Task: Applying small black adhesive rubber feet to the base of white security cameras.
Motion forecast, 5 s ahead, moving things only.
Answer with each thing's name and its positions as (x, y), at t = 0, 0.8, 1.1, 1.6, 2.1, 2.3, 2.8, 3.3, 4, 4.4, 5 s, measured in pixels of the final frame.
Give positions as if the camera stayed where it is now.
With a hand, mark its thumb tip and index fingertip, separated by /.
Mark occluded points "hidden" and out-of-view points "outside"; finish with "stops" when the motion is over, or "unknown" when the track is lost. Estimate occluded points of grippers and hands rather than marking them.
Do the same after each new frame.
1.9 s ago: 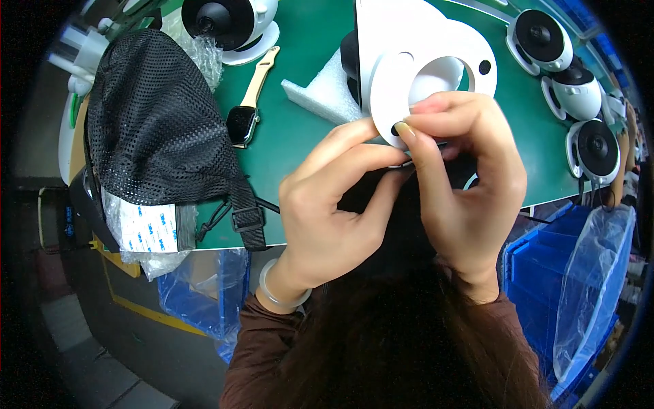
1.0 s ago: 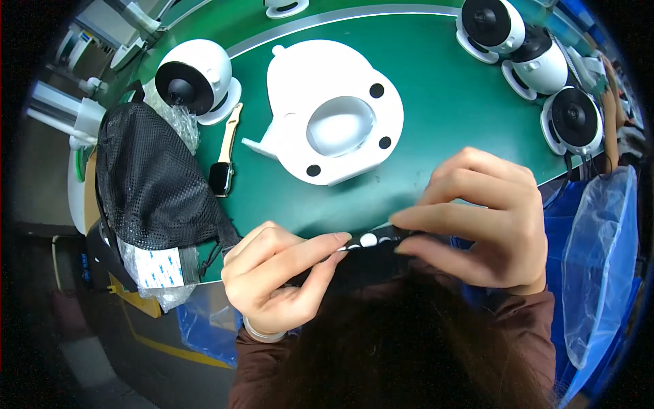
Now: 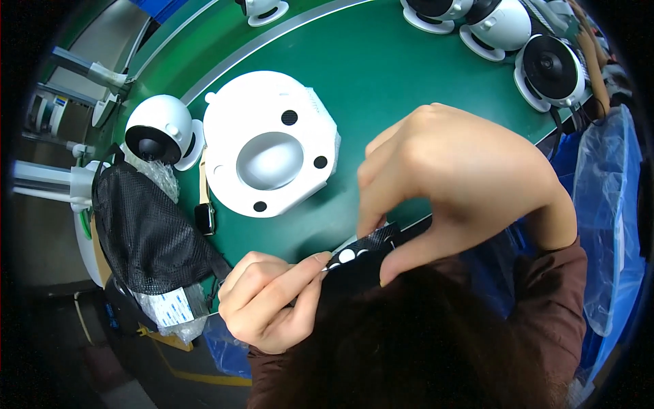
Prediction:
white security camera: (270, 143) (270, 143) (270, 143) (268, 142) (276, 136) (274, 133) (281, 130) (279, 130) (278, 130) (278, 127) (276, 136)
black sheet of adhesive rubber feet: (363, 268) (342, 266) (328, 257) (321, 243) (323, 246) (319, 242) (320, 242) (318, 245) (316, 242) (317, 242) (325, 242)
small black rubber foot: hidden (346, 95) (337, 81) (251, 144) (234, 170) (235, 171) (242, 164) (239, 165) (239, 167) (238, 166) (246, 167)
left hand: (317, 271)/(321, 258) (307, 267)/(304, 256) (300, 255)/(290, 243) (294, 239)/(287, 223) (300, 226)/(289, 210) (301, 227)/(287, 205) (301, 226)/(286, 204) (297, 227)/(281, 205) (291, 221)/(280, 200) (291, 222)/(279, 200) (297, 219)/(286, 204)
right hand: (391, 246)/(385, 226) (355, 86)/(343, 87) (349, 84)/(340, 66) (272, 128)/(252, 113) (252, 159)/(241, 154) (249, 155)/(239, 150) (253, 150)/(244, 141) (251, 149)/(240, 144) (252, 151)/(243, 143) (252, 152)/(242, 146) (243, 159)/(241, 142)

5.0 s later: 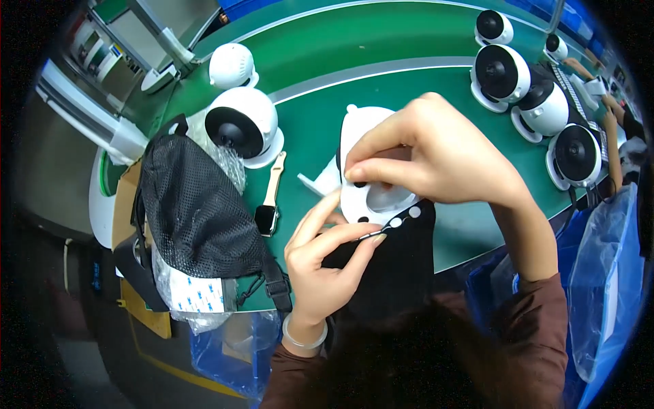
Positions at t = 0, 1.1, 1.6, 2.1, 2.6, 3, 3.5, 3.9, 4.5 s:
white security camera: (376, 166) (355, 30) (393, 21) stops
white security camera: (233, 66) (233, 66) (233, 66) (296, 40) (387, 163) stops
black sheet of adhesive rubber feet: (393, 261) (377, 277) (377, 276) (368, 264) (403, 284) (420, 282) (433, 282) (440, 271) (427, 257)
left hand: (371, 238)/(371, 223) (340, 279)/(336, 261) (342, 279)/(338, 260) (342, 260)/(336, 246) (376, 272)/(376, 259) (396, 273)/(394, 254) (400, 274)/(408, 255) (404, 275)/(421, 252) (372, 250)/(385, 236)
right hand: (362, 176)/(358, 162) (369, 55)/(371, 56) (324, 74)/(317, 66) (294, 38)/(312, 32) (395, 146)/(397, 105) (468, 262)/(478, 250) (485, 257)/(493, 245) (479, 234)/(482, 204) (450, 294)/(445, 283)

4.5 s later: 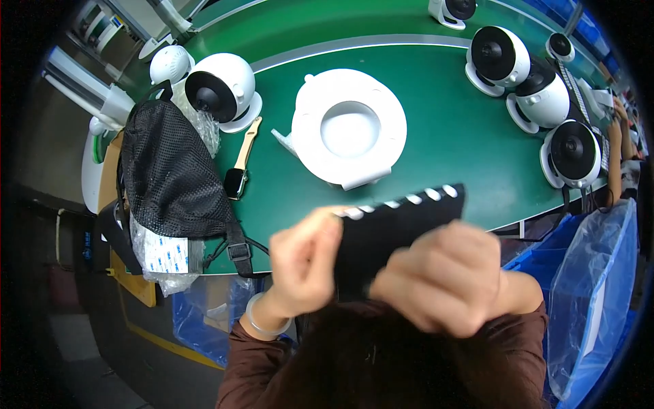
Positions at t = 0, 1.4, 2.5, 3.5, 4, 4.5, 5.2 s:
white security camera: (347, 128) (347, 128) (352, 134) (348, 139) (348, 139) (344, 141) (342, 136)
black sheet of adhesive rubber feet: (388, 235) (382, 235) (365, 240) (373, 240) (368, 247) (380, 238) hidden
right hand: (407, 279)/(398, 265) (426, 164)/(423, 153) (364, 178)/(358, 174) (420, 198)/(411, 183) (407, 219)/(414, 217) (388, 107)/(391, 106) (385, 107)/(395, 107)

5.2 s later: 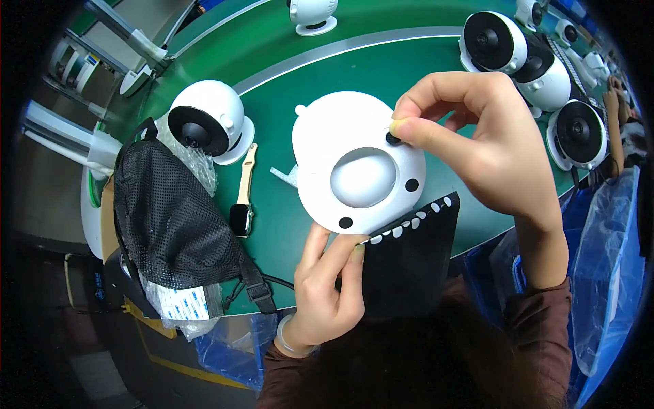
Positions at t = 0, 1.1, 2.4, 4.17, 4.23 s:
white security camera: (358, 162) (359, 164) (352, 164) (350, 150) (353, 149)
black sheet of adhesive rubber feet: hidden (377, 287) (377, 263) (363, 259) (364, 260)
small black rubber foot: hidden hidden (339, 177) (324, 174) (326, 172)
right hand: (404, 125)/(412, 122) (423, 282)/(416, 237) (372, 168)/(374, 159) (341, 160)/(347, 155) (343, 158)/(349, 155)

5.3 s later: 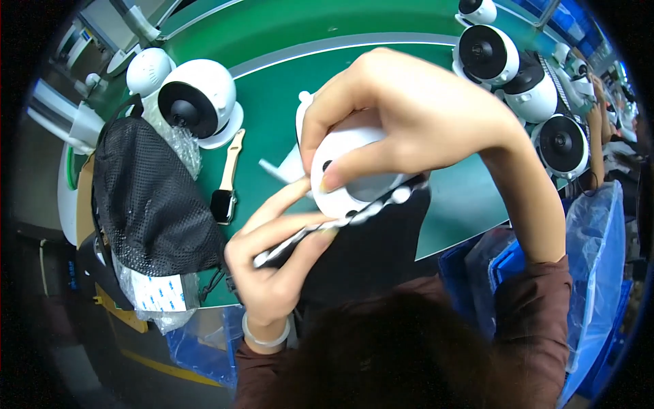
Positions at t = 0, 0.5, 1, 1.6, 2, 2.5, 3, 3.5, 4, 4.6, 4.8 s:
white security camera: (353, 158) (324, 25) (321, 11) (371, 6) stops
white security camera: (150, 72) (150, 72) (150, 72) (191, 39) (219, 39) (371, 100) (342, 175) (342, 175) (376, 167) stops
black sheet of adhesive rubber feet: (368, 245) (330, 273) (340, 276) (346, 271) (334, 261) (360, 282) (362, 282) (366, 296) (396, 274) stops
small black rubber foot: hidden hidden hidden hidden hidden hidden hidden hidden (383, 210) (367, 215) (369, 219)
left hand: (324, 234)/(325, 214) (302, 269)/(304, 253) (313, 278)/(318, 261) (315, 273)/(317, 260) (310, 257)/(312, 241) (337, 266)/(342, 254) (335, 269)/(335, 256) (336, 268)/(340, 257) (383, 255)/(390, 239) stops
right hand: (339, 175)/(325, 143) outside (348, 27)/(346, 27) (231, 72)/(212, 61) (215, 47)/(220, 26) (384, 72)/(387, 85) (405, 178)/(405, 129) (423, 274)/(429, 272) (409, 210)/(408, 202) (390, 212)/(393, 208) (391, 213)/(394, 210)

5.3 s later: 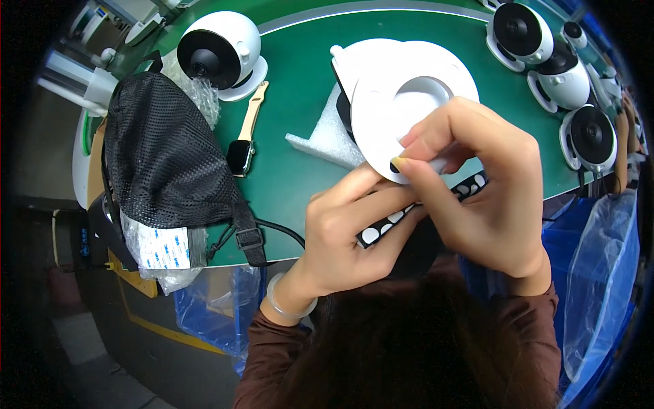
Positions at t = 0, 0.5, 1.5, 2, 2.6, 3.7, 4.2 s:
white security camera: (407, 107) (378, 116) (378, 116) (378, 116) (390, 119) (389, 118) (390, 113)
black sheet of adhesive rubber feet: (417, 235) (410, 227) (426, 254) (391, 250) (404, 242) (402, 240) (375, 256)
small black rubber foot: (394, 166) (349, 171) stops
small black rubber foot: hidden hidden hidden (470, 134) (450, 154) (444, 149) (442, 148)
left hand: (410, 208)/(420, 189) (381, 212)/(384, 194) (396, 241)/(406, 231) (356, 226)/(367, 216) (387, 217)/(397, 207) (380, 219)/(393, 209) (332, 234)/(335, 223)
right hand: (419, 159)/(424, 153) (470, 195)/(466, 177) (445, 238)/(449, 218) (492, 141)/(490, 128) (462, 154)/(463, 145) (456, 152)/(463, 143) (493, 136)/(473, 116)

